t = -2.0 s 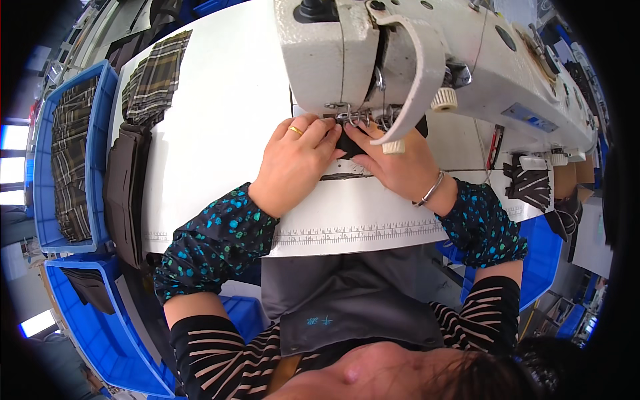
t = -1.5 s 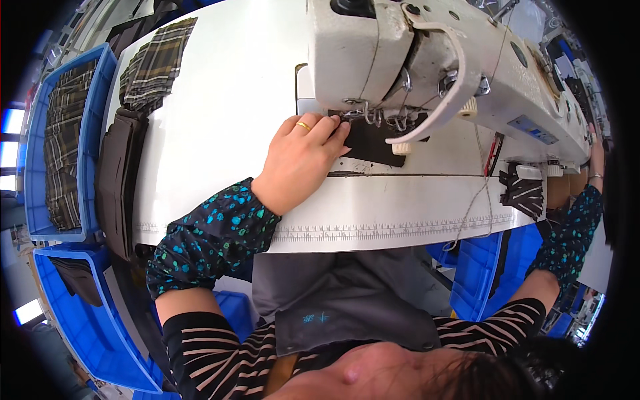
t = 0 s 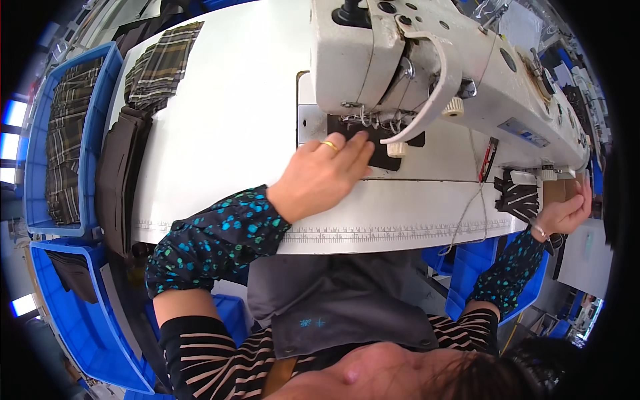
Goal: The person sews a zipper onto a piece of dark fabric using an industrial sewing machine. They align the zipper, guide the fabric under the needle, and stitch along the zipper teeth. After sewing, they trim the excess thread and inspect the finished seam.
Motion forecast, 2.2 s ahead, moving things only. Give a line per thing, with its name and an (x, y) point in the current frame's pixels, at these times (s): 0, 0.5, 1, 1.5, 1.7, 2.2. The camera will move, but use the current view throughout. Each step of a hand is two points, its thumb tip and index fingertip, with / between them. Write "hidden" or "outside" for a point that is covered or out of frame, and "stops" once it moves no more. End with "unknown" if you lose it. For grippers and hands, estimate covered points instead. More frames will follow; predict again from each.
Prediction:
dark fabric panel with zipper: (380, 152) (372, 176) (359, 182) stops
left hand: (361, 171)/(362, 147) (333, 202)/(332, 171) (334, 180)/(336, 138) (335, 180)/(330, 137) (334, 175)/(328, 132) (335, 174)/(327, 133)
right hand: (578, 189)/(578, 177) (361, 166)/(357, 138) (351, 170)/(355, 150) (349, 171)/(358, 150) (348, 167)/(358, 144) (347, 164)/(356, 138)

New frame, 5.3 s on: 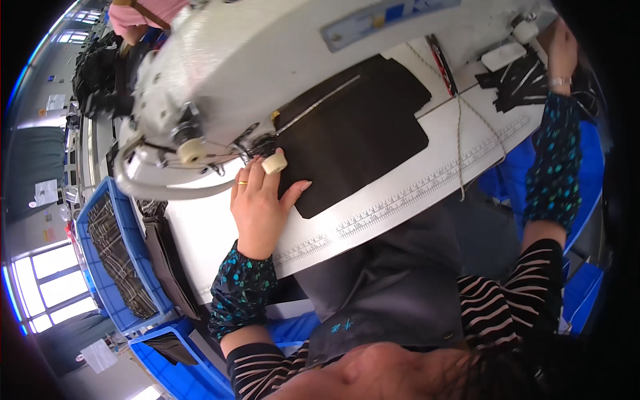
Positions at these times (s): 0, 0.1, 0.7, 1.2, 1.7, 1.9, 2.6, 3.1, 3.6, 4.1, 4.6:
dark fabric panel with zipper: (350, 135) (346, 135) (337, 148) (335, 152) (349, 134) (344, 139) (357, 218) (354, 229) (363, 227) (358, 235) (364, 235)
red and black thread snips: (442, 65) (442, 65) (442, 65) (442, 65) (442, 65) (442, 65) (442, 65) (442, 65) (407, 123) (306, 175) (345, 126)
left hand: (300, 183)/(274, 151) (302, 182)/(275, 152) (310, 175)/(281, 146) (313, 175)/(284, 147) (313, 174)/(285, 143) (312, 188)/(283, 155) (334, 262)/(307, 229) (308, 237)/(281, 226) (312, 208)/(295, 217) (316, 211)/(301, 224) (316, 220)/(300, 234)

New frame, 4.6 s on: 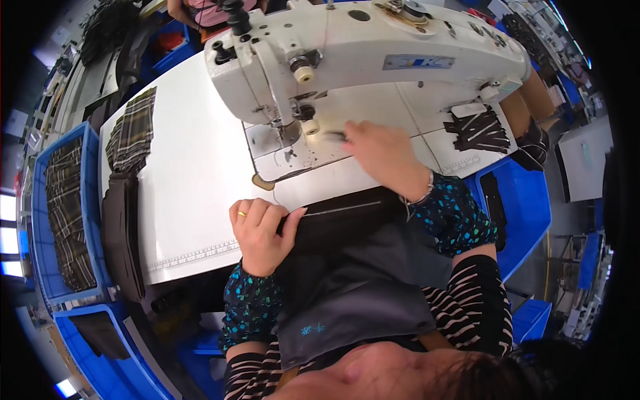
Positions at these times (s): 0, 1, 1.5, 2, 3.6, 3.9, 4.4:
dark fabric panel with zipper: (342, 228) (316, 243) (314, 249) (315, 252) (305, 248) (312, 243) (343, 237)
red and black thread snips: (342, 137) (423, 104) stops
left hand: (299, 208)/(283, 217) (312, 221)/(314, 205) (309, 229)/(316, 225) (311, 229)/(318, 227) (325, 224)/(319, 190) (320, 217)/(319, 180) (311, 226)/(311, 203)
right hand: (348, 143)/(353, 132) (350, 227)/(346, 219) (337, 210)/(335, 205) (330, 209)/(329, 211) (354, 170)/(342, 180) (345, 223)/(330, 184) (385, 214)/(379, 172)

